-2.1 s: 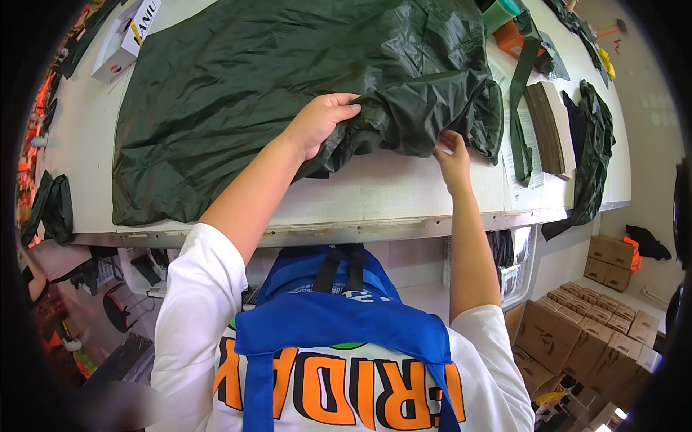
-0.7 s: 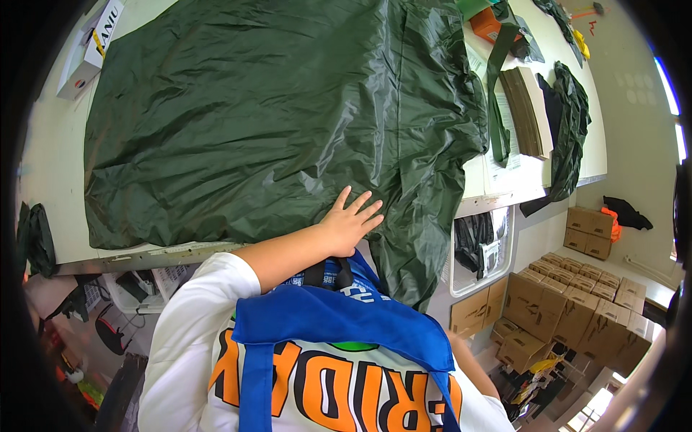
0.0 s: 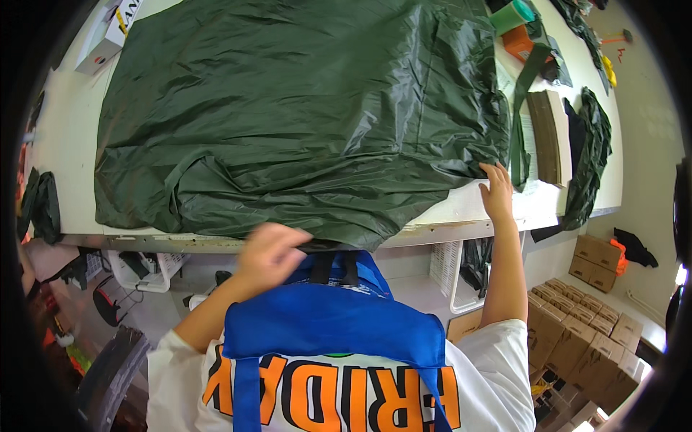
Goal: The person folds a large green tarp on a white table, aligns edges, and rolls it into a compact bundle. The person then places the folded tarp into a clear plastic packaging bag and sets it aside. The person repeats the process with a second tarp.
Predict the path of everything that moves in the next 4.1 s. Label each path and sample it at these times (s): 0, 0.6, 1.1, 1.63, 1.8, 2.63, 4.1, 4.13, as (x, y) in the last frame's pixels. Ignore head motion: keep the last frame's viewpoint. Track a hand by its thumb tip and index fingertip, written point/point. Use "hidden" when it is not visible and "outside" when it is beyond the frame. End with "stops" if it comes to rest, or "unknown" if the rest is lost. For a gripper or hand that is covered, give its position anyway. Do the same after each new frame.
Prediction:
large dark green tarp-like raincoat: (308, 119) (278, 136) (253, 133) (239, 136) (229, 140) (244, 132) (279, 134) (276, 136)
left hand: (299, 256)/(302, 237) (165, 201)/(170, 200) (184, 163)/(182, 164) (168, 217)/(176, 219) (135, 217)/(145, 213) (151, 180)/(153, 178) (198, 154)/(192, 125) (209, 164)/(203, 136)
right hand: (486, 184)/(483, 167) (468, 140)/(481, 135) (330, 215)/(324, 186) (342, 200)/(347, 171) (351, 192)/(360, 164) (347, 191)/(354, 163) (419, 132)/(431, 121) (423, 133)/(434, 121)

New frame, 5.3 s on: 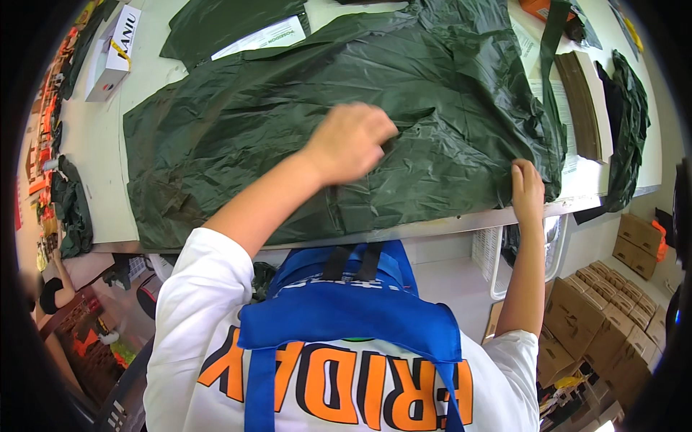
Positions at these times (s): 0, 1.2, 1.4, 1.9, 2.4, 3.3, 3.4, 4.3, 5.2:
large dark green tarp-like raincoat: (346, 146) (278, 160) (275, 153) (240, 152) (240, 153) (313, 85) (329, 90) (334, 86) (311, 90)
left hand: (376, 158)/(385, 137) (208, 215)/(192, 195) (200, 189)/(189, 166) (147, 127)/(131, 122) (127, 140)/(128, 140) (346, 24)/(341, 16) (352, 30)/(348, 28) (325, 8)/(324, 13) (331, 23)/(330, 23)
right hand: (515, 168)/(515, 167) (428, 136)/(429, 124) (432, 131)/(436, 127) (440, 140)/(448, 136) (444, 145)/(454, 143) (500, 61)/(506, 45) (531, 83)/(540, 69) (491, 64)/(494, 49) outside

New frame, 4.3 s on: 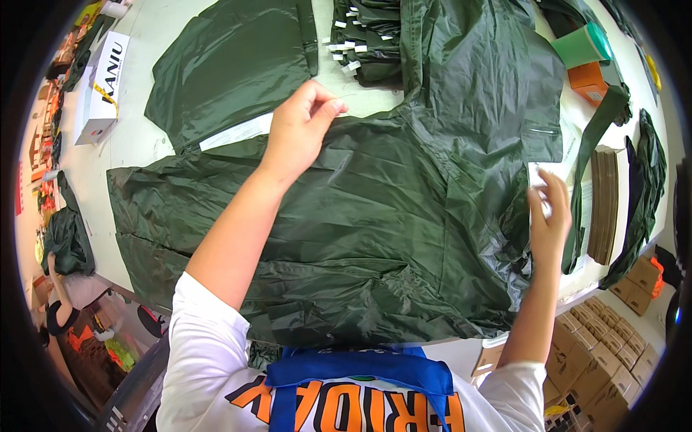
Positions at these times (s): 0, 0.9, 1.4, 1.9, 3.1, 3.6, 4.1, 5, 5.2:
large dark green tarp-like raincoat: (346, 227) (319, 224) (337, 227) (333, 245) (196, 283) (185, 295) (201, 343) (181, 328) (173, 334)
left hand: (339, 101)/(336, 107) (346, 115)/(344, 113) (406, 162)/(412, 131) (412, 176)/(420, 138) (242, 341)/(222, 336) (217, 350)/(238, 305) (186, 297)/(169, 293) (200, 316)/(209, 310) (195, 325)/(200, 323)
right hand: (528, 195)/(537, 176) (396, 65)/(394, 63) (494, 8)/(515, 11) (244, 158)/(226, 139) (255, 300)/(254, 257) (274, 316)/(257, 287) (258, 316)/(251, 315) (255, 288)/(254, 270) (253, 321)/(253, 304)

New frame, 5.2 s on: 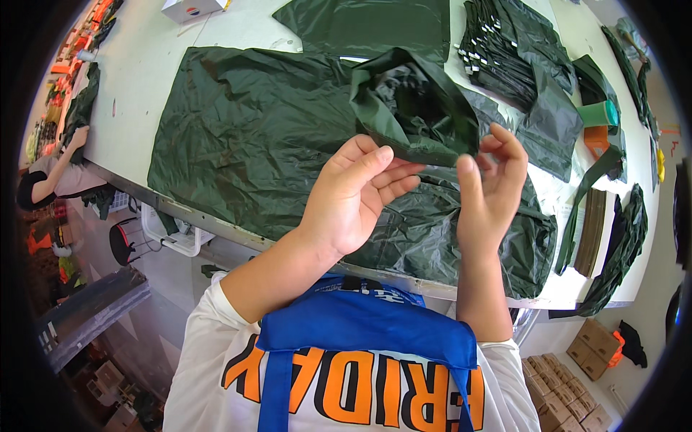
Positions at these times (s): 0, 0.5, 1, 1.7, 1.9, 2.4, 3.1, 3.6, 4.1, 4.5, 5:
large dark green tarp-like raincoat: (319, 162) (321, 159) (335, 162) (323, 156) (323, 155) (326, 157) (336, 153) (342, 164) (332, 158) (332, 147) (331, 144)
left hand: (382, 149)/(387, 150) (372, 151)/(387, 142) (399, 220)/(421, 196) (374, 178)/(379, 191) (382, 186)/(390, 195) (394, 181)/(401, 188) (405, 188)/(408, 186) (304, 118)/(304, 114) (287, 67)/(289, 67) (257, 58)/(279, 66) (273, 97)/(271, 87)
right hand: (455, 155)/(480, 133) (500, 160)/(492, 162) (483, 189)/(472, 167) (430, 186)/(434, 164) (423, 176)/(424, 163) (452, 212)/(458, 209) (477, 289)/(475, 270) (426, 192)/(427, 155) (489, 114)/(494, 100) (476, 100)/(485, 107) (481, 97)/(485, 99)

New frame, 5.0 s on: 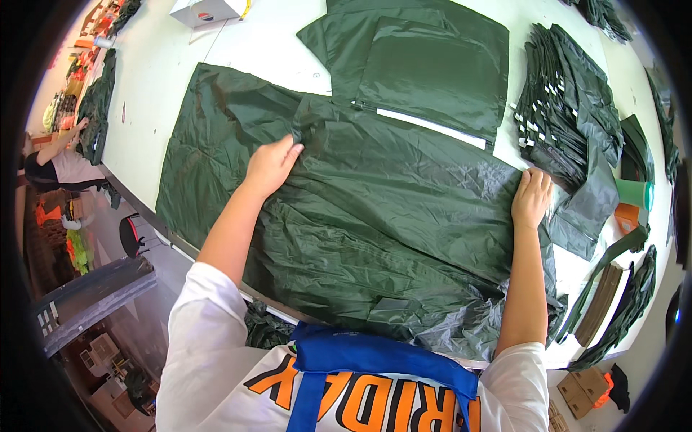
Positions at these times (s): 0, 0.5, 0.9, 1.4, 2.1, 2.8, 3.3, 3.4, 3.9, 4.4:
large dark green tarp-like raincoat: (357, 211) (355, 214) (321, 243) (382, 271) (393, 268) (389, 262) (376, 270) (366, 269) (305, 242) (310, 242)
left hand: (294, 143)/(293, 128) (323, 111)/(330, 93) (243, 197)/(242, 197) (306, 251)/(307, 219) (317, 251)/(316, 219) (420, 231)/(423, 222) (418, 221)/(420, 219) (411, 220)/(415, 216) (262, 233)/(251, 207) (198, 216)/(197, 218)
right hand: (527, 169)/(531, 170) (528, 189)/(534, 172) (527, 339)/(531, 335) (487, 337)/(491, 325) (563, 305)/(562, 304) (567, 298)/(570, 297) (430, 261)/(444, 236) (406, 252)/(421, 228) (381, 263)/(399, 233) (356, 288)/(390, 260)

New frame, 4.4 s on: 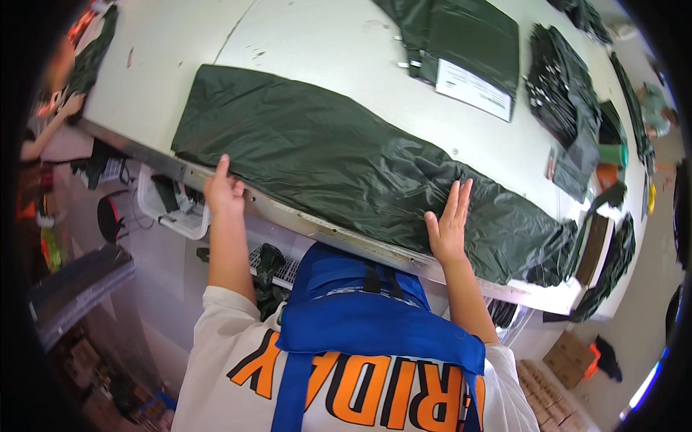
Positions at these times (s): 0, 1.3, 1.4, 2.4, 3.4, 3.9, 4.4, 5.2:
large dark green tarp-like raincoat: (373, 173) (520, 225) (515, 221) (491, 222) (542, 229) (556, 232) (562, 237) (521, 221)
left hand: (226, 157)/(219, 163) (423, 261)/(458, 232) (415, 263)/(450, 237) (436, 162)/(425, 155) (566, 199)/(570, 193) (572, 200)/(578, 197) (587, 212)/(592, 202) (546, 177)/(549, 165)
right hand: (418, 217)/(452, 185) (460, 272)/(450, 264) (477, 276)/(467, 271) (549, 263)/(542, 265) (550, 261)/(554, 258) (550, 267)/(556, 265) (559, 271)/(565, 268) (558, 238)/(564, 240)

